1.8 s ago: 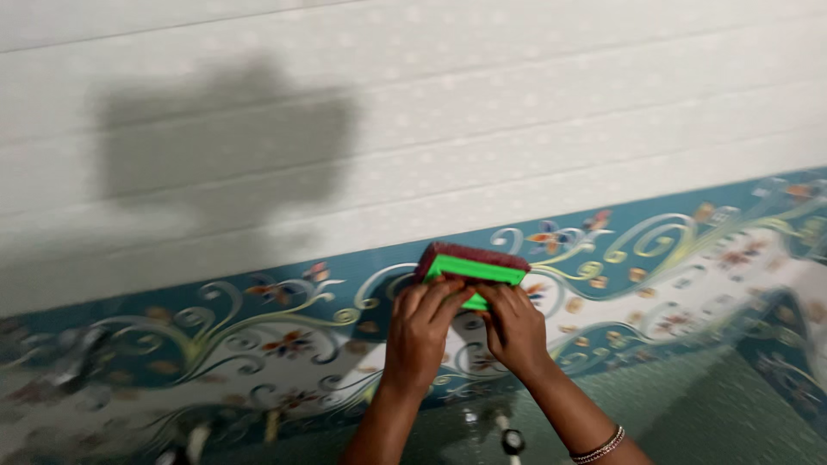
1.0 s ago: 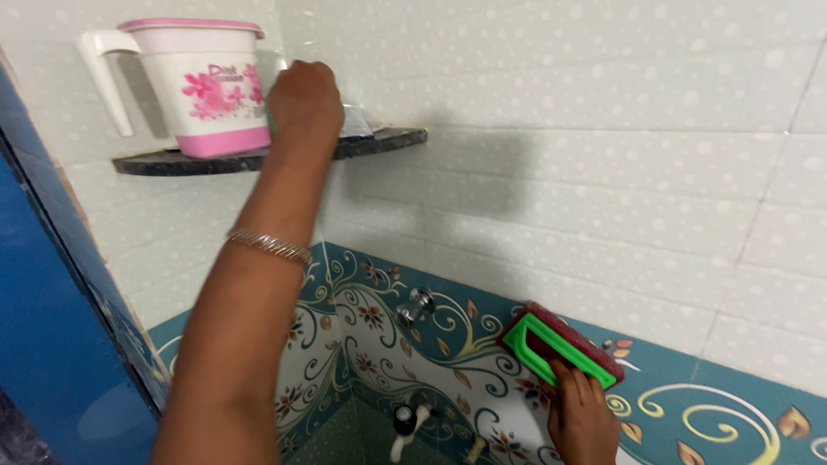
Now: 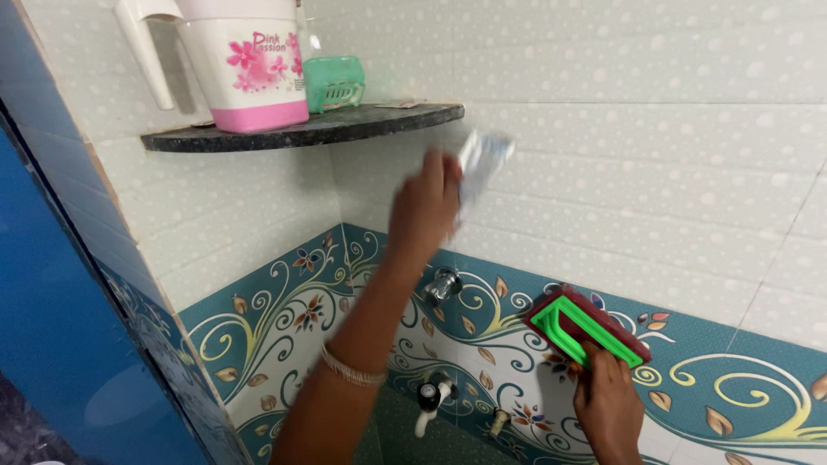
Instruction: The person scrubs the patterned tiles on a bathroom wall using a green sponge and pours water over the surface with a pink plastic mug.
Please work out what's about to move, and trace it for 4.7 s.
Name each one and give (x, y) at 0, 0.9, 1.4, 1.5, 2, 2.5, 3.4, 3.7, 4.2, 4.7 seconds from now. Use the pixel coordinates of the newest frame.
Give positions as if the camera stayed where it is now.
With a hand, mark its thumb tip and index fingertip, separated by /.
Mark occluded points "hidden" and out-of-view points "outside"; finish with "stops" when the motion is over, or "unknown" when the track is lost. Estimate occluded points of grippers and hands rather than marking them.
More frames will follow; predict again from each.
green scrubber with maroon pad: (587, 328) (490, 245) (524, 216) (523, 220) (513, 225) (507, 228) (299, 260) (302, 259) (320, 264) (248, 289)
small white and blue sachet: (478, 174) (322, 422) (360, 302) (339, 269) (276, 239) (275, 236) (262, 257) (393, 67) (404, 94) (404, 94)
left hand: (454, 165)/(449, 170) (325, 411)/(325, 405) (354, 302)/(347, 323) (340, 279)/(325, 296) (270, 239)/(247, 240) (252, 234)/(252, 239) (256, 261)/(244, 262) (387, 39)/(360, 24) (382, 83)/(371, 83) (247, 329)/(256, 301)
right hand: (579, 371)/(587, 346) (473, 269)/(480, 248) (506, 246)/(513, 224) (506, 253)/(512, 230) (498, 259)/(503, 233) (492, 262)/(496, 237) (306, 273)/(300, 262) (302, 257)/(302, 247) (319, 251)/(312, 244) (279, 306)/(265, 294)

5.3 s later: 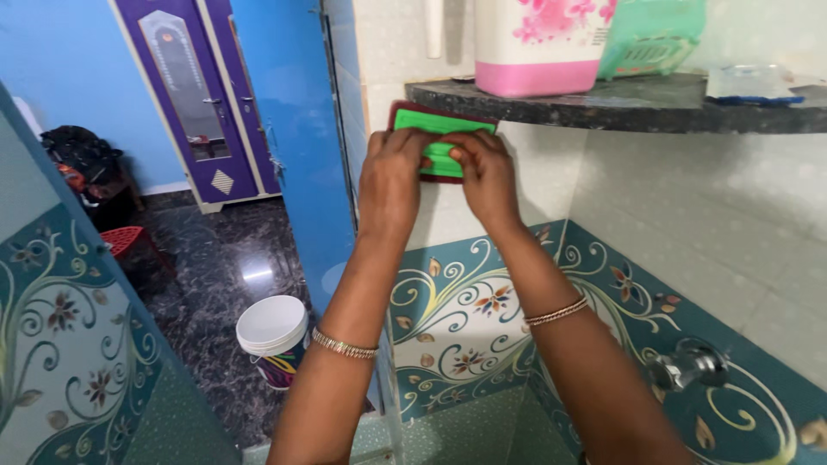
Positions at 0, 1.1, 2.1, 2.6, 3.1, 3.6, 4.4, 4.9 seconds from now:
green scrubber with maroon pad: (442, 141) (412, 218) (539, 207) (500, 278) (494, 301) (452, 314) (446, 335) (452, 270)
pink and white plastic mug: (540, 39) (540, 39) (540, 39) (540, 39) (540, 39) (540, 39) (540, 39) (557, 8)
left hand: (413, 160)/(429, 140) (383, 238)/(398, 212) (491, 317)/(489, 289) (506, 341)/(490, 307) (516, 355)/(494, 317) (462, 343)/(442, 322) (445, 363)/(444, 351) outside
right hand: (456, 152)/(448, 141) (424, 234)/(424, 225) (554, 218)/(558, 210) (506, 302)/(501, 287) (485, 340)/(485, 327) (453, 340)/(451, 329) (450, 359)/(455, 347) (453, 291)/(459, 283)

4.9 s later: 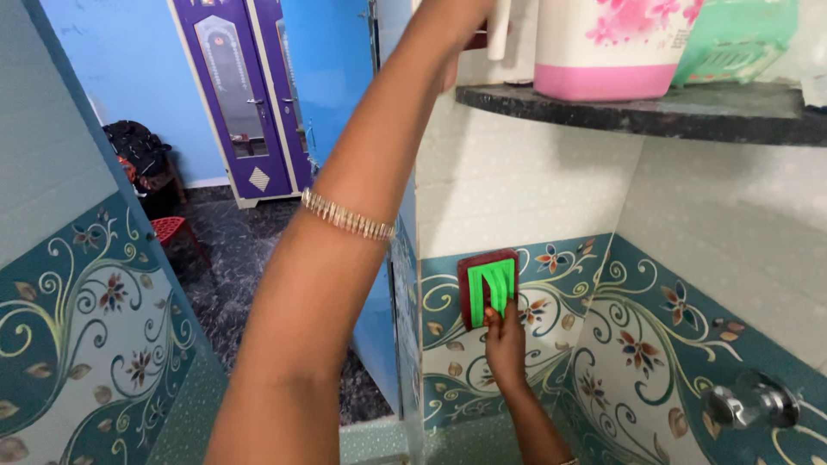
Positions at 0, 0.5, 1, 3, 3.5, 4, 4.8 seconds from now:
green scrubber with maroon pad: (490, 288) (493, 303) (518, 340) (436, 238) (557, 231) (560, 193) (473, 239)
pink and white plastic mug: (610, 41) (549, 60) (435, 317) hidden (517, 70) (521, 82) (521, 82)
left hand: outside outside/(437, 10) (359, 241)/(376, 256) unknown
right hand: (490, 309)/(496, 302) (493, 321)/(499, 315) (511, 357)/(512, 352) (451, 271)/(455, 249) (570, 250)/(574, 241) (573, 220)/(584, 199) (479, 265)/(485, 251)

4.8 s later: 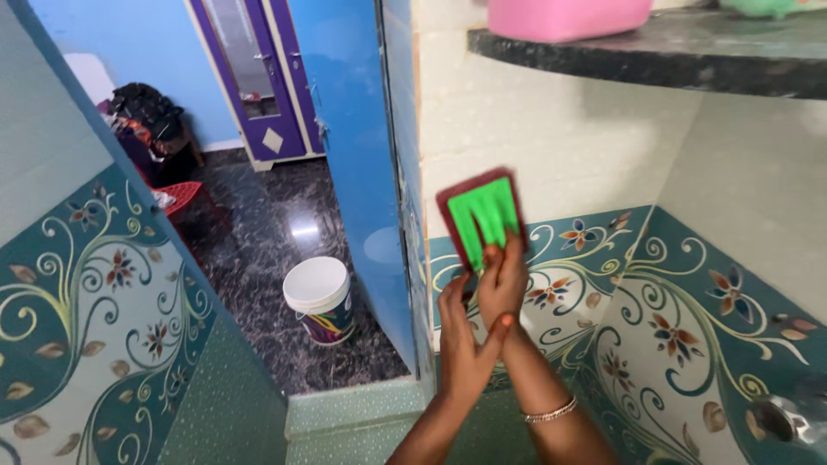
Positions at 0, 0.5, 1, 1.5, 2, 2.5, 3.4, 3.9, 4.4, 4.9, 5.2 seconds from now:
green scrubber with maroon pad: (482, 220) (465, 345) (517, 272) (517, 343) (591, 273) (604, 293) (512, 368) (533, 360) (489, 357) (497, 394) (558, 333)
left hand: (506, 317)/(462, 279) (472, 372)/(463, 370) (519, 338)/(504, 305) (539, 386)/(526, 352) (598, 380)/(573, 335) (626, 398)/(596, 353) (489, 398)/(502, 398) (521, 378)/(522, 374) (469, 384)/(463, 380) (495, 412)/(492, 408) (559, 374)/(555, 361)
right hand: (490, 251)/(497, 233) (472, 373)/(470, 364) (524, 298)/(520, 289) (528, 368)/(527, 356) (606, 294)/(607, 282) (619, 313)/(619, 302) (525, 386)/(522, 379) (550, 375)/(557, 364) (505, 375)/(508, 366) (508, 404)/(508, 398) (576, 346)/(577, 340)

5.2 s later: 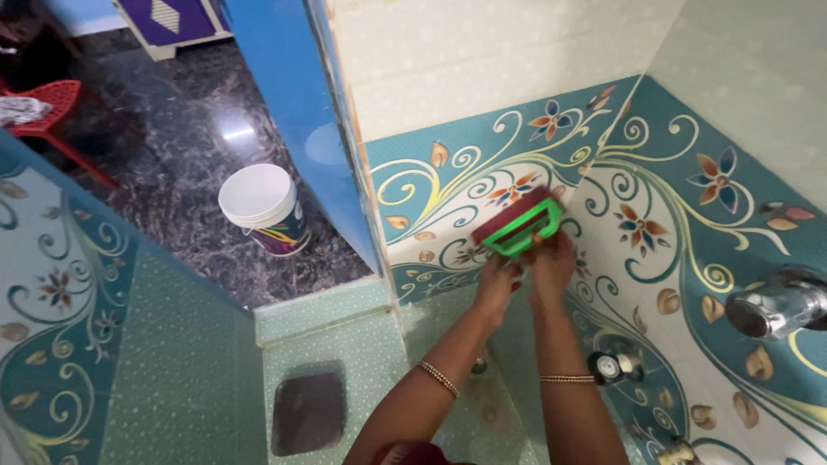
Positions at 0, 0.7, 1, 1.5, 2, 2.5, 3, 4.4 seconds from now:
green scrubber with maroon pad: (519, 222) (488, 286) (429, 309) (515, 243) (437, 297) (527, 277) (460, 321) outside
left hand: (517, 263)/(514, 250) (471, 319)/(458, 313) (420, 323)/(432, 324) (503, 271)/(507, 267) (428, 314)/(437, 315) (480, 324)/(481, 310) (450, 345)/(442, 340) outside
right hand: (537, 236)/(539, 229) (495, 288)/(499, 283) (432, 322)/(435, 321) (533, 252)/(535, 248) (450, 302)/(456, 293) (541, 283)/(544, 274) (469, 326)/(480, 317) outside

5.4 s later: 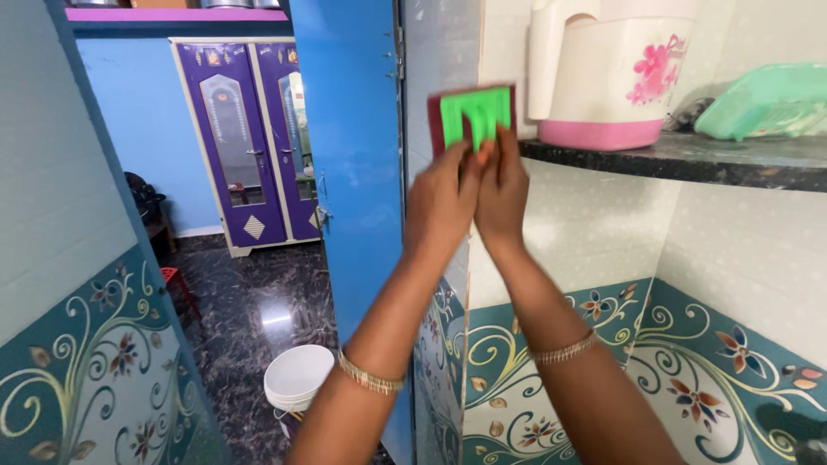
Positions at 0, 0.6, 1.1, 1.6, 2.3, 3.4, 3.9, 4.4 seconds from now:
green scrubber with maroon pad: (473, 123) (500, 370) (583, 237) (625, 292) (589, 309) outside outside outside
left hand: (484, 154)/(471, 148) (505, 398)/(507, 389) (628, 332)/(585, 278) (655, 365)/(626, 329) (601, 321)/(587, 316) outside outside outside
right hand: (486, 147)/(495, 127) (511, 395)/(515, 383) (614, 235)/(602, 226) (659, 298)/(641, 292) (593, 332)/(594, 323) outside outside outside

